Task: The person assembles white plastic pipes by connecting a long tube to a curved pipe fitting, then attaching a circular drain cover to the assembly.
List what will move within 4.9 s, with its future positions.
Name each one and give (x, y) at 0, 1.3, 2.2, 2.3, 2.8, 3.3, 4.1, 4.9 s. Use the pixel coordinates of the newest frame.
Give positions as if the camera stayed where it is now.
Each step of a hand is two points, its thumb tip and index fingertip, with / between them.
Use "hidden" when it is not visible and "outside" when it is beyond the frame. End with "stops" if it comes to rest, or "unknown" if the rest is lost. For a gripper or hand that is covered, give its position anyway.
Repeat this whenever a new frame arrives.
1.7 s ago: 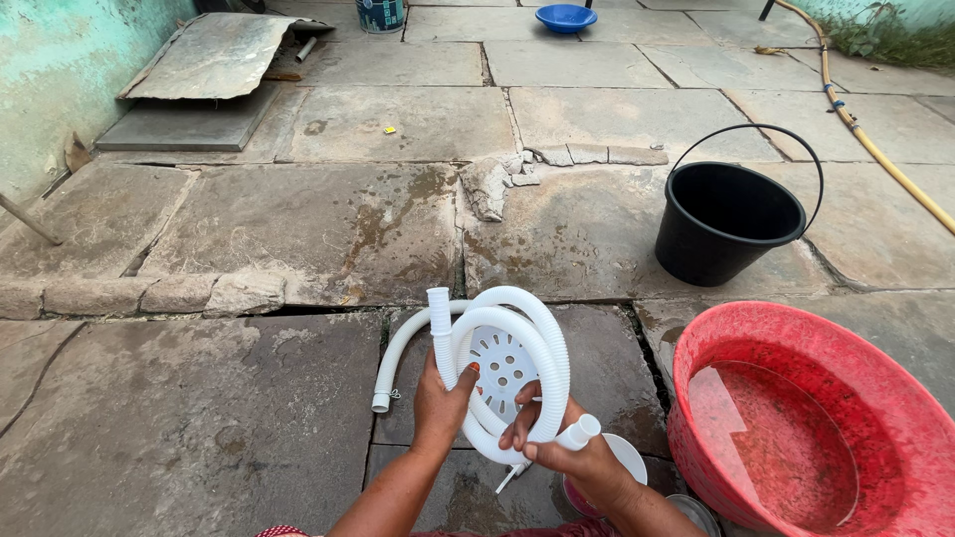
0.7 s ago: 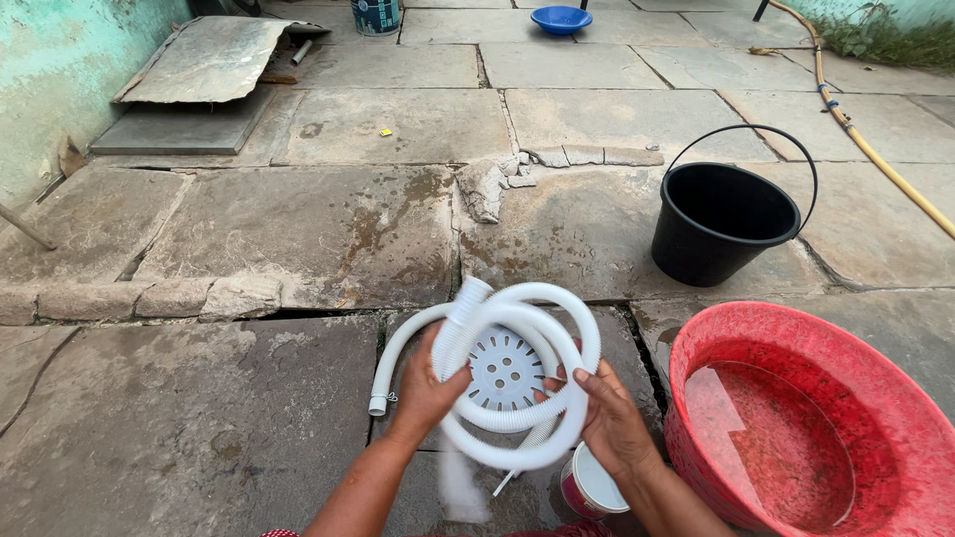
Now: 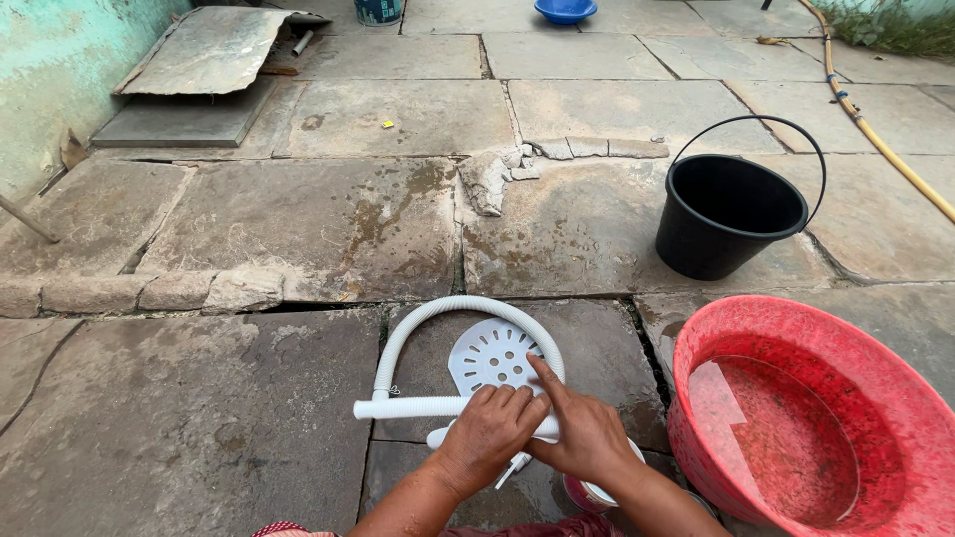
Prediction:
long white corrugated hose: (485, 413) (517, 392) (546, 373) (565, 347) (535, 345) (509, 370) (549, 380) (534, 415)
left hand: (511, 432)/(531, 406) (490, 379)/(498, 350) (523, 411)/(533, 374) (556, 439)/(555, 410) (494, 367)/(483, 342) (486, 366)/(469, 336) (518, 424)/(515, 335) (525, 436)/(523, 392)
right hand: (525, 443)/(532, 348) (541, 410)/(538, 367) (567, 381)/(576, 356) (599, 349)/(615, 331) (579, 376)/(588, 363) (556, 375)/(589, 357) (574, 378)/(589, 342) (542, 417)/(534, 370)

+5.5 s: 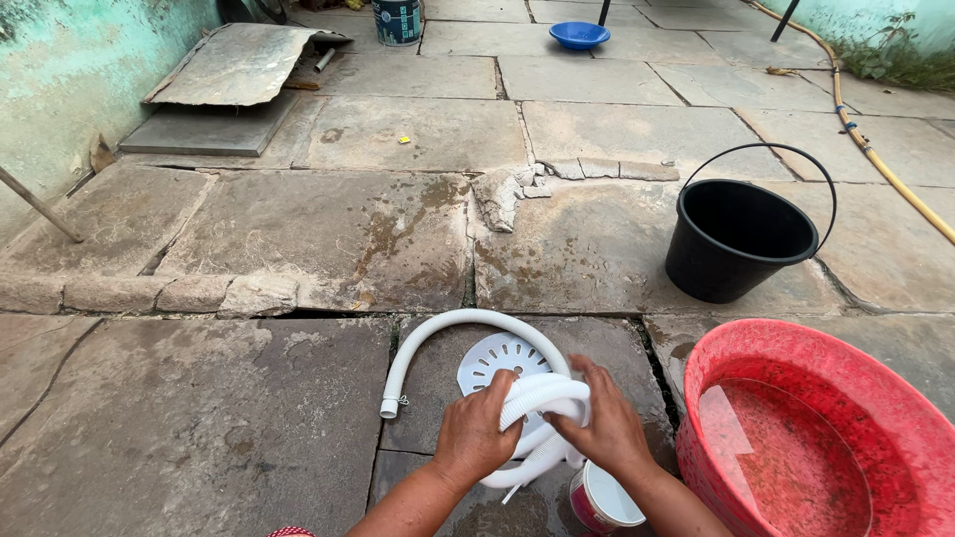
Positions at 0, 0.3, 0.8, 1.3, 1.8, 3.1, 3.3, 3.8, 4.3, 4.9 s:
long white corrugated hose: (540, 413) (533, 429) (558, 389) (598, 344) (573, 347) (543, 422) (548, 419) (548, 428) (527, 471) (538, 442)
left hand: (521, 416)/(513, 377) (524, 448)/(522, 412) (517, 400)/(505, 356) (541, 417)/(490, 359) (551, 420)/(512, 369) (549, 440)/(528, 411) (557, 452)/(530, 403) (554, 461)/(519, 389) (557, 444)/(548, 408) (557, 465)/(543, 364)
right hand: (553, 412)/(568, 363) (538, 433)/(541, 375) (586, 382)/(603, 370) (636, 355)/(653, 347) (608, 382)/(615, 377) (561, 422)/(559, 392) (571, 407)/(565, 375) (570, 408)/(566, 383) (556, 433)/(550, 400) (555, 435)/(542, 401)

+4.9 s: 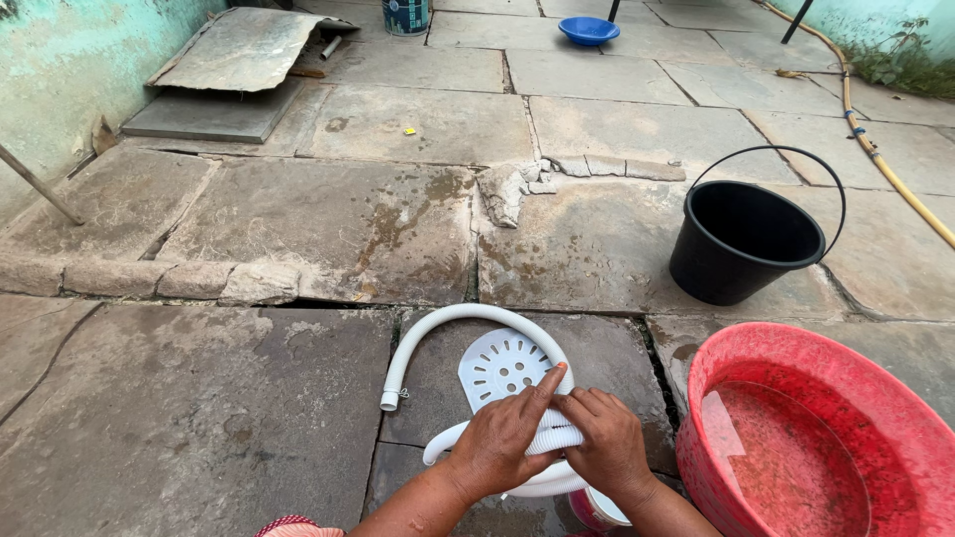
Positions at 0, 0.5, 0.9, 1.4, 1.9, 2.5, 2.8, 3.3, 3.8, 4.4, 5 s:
long white corrugated hose: (546, 440) (554, 421) (536, 384) (563, 363) (560, 374) (548, 369) (552, 381) (560, 384) (550, 380) (541, 430) (529, 387)
left hand: (565, 464)/(554, 362) (543, 428)/(529, 340) (503, 368)/(474, 317) (499, 371)/(487, 334) (525, 393)/(507, 353) (510, 379)/(482, 310) (497, 381)/(492, 337) (525, 399)/(509, 363) (506, 383)/(497, 332) (564, 471)/(551, 381) (523, 379)/(498, 336)
right hand: (563, 434)/(552, 400) (575, 406)/(576, 375) (572, 387)/(569, 386) (621, 360)/(617, 357) (615, 367)/(610, 361) (599, 382)/(597, 363) (597, 381)/(614, 336) (611, 372)/(608, 350) (614, 375)/(616, 348) (553, 435)/(548, 398) (557, 401)/(556, 389)

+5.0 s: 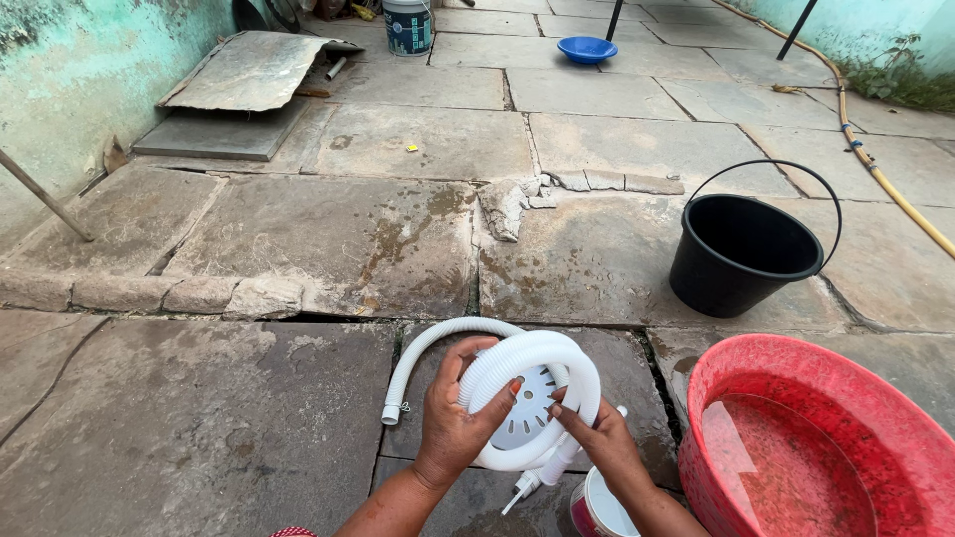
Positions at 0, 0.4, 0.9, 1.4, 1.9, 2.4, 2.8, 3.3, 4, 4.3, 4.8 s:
long white corrugated hose: (530, 397) (508, 389) (522, 403) (534, 404) (542, 411) (543, 392) (529, 398) (521, 399) (538, 391) (564, 407) (615, 422)
left hand: (523, 389)/(499, 346) (490, 362)/(460, 327) (520, 398)/(490, 325) (535, 410)/(502, 326) (562, 445)/(526, 343) (534, 415)/(522, 354) (514, 410)/(508, 339) (488, 372)/(485, 330) (512, 409)/(497, 323) (554, 453)/(545, 357) (600, 514)/(598, 406)
right hand: (558, 411)/(557, 400) (563, 404)/(572, 387) (562, 398)/(570, 388) (579, 398)/(569, 391) (562, 413)/(554, 406) (596, 388)/(593, 372) (553, 417)/(547, 406) (552, 418)/(538, 414) (571, 407)/(539, 410) (583, 415)/(555, 416) (575, 455)/(578, 405)

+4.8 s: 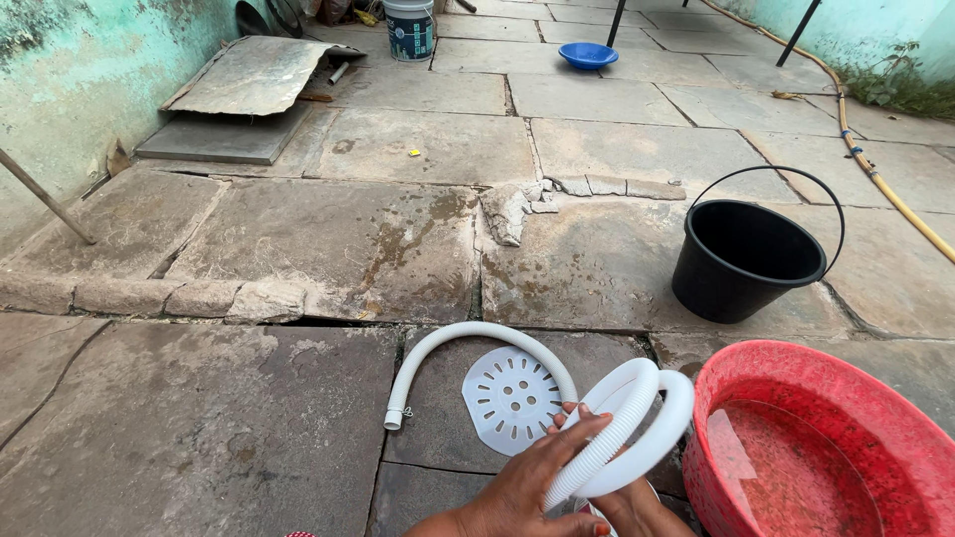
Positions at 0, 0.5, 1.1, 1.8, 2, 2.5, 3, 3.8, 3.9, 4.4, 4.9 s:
long white corrugated hose: (619, 430) (714, 402) (638, 426) (667, 444) (629, 454) (607, 462) (587, 464) (582, 488) (585, 482) (531, 404) (561, 426)
left hand: (604, 524)/(602, 414) (545, 487)/(551, 465) (566, 464)/(579, 451) (543, 437)/(575, 399) (541, 406)/(529, 359) (527, 397)/(524, 369) (537, 436)/(554, 370) (565, 486)/(582, 453) (563, 467)/(579, 438) (496, 395)/(515, 350) (538, 446)/(550, 383)
right hand: (579, 463)/(581, 413) (663, 362)/(645, 358) (596, 395)/(561, 409) (588, 403)/(575, 397) (567, 430)/(563, 405) (530, 474)/(514, 460) (532, 473)/(524, 462) (531, 532)/(524, 505) (531, 532)/(522, 506) (627, 388)/(620, 377) (564, 422)/(537, 417)

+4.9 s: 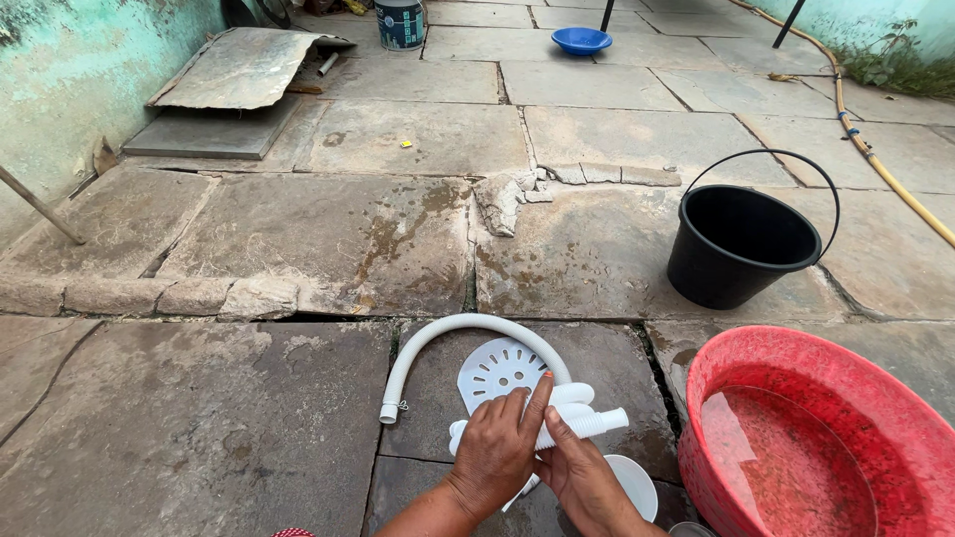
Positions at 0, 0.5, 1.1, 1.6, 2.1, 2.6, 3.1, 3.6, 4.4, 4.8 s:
long white corrugated hose: (555, 418) (577, 409) (568, 412) (562, 417) (556, 416) (530, 415) (542, 419) (533, 408) (526, 398) (554, 427)
left hand: (531, 438)/(543, 375) (548, 454)/(548, 383) (568, 481)/(568, 437) (571, 479)/(555, 454) (572, 480)/(559, 453) (560, 462)/(554, 445) (575, 494)/(565, 457) (568, 482)/(564, 452) (557, 461)/(551, 419) (575, 490)/(575, 451)
right hand: (557, 413)/(531, 409) (575, 403)/(548, 406) (581, 392)/(554, 390) (610, 378)/(563, 387) (605, 380)/(589, 381) (555, 413)/(560, 384) (575, 393)/(599, 353) (555, 410)/(554, 361) (540, 440)/(529, 390) (587, 382)/(564, 373)

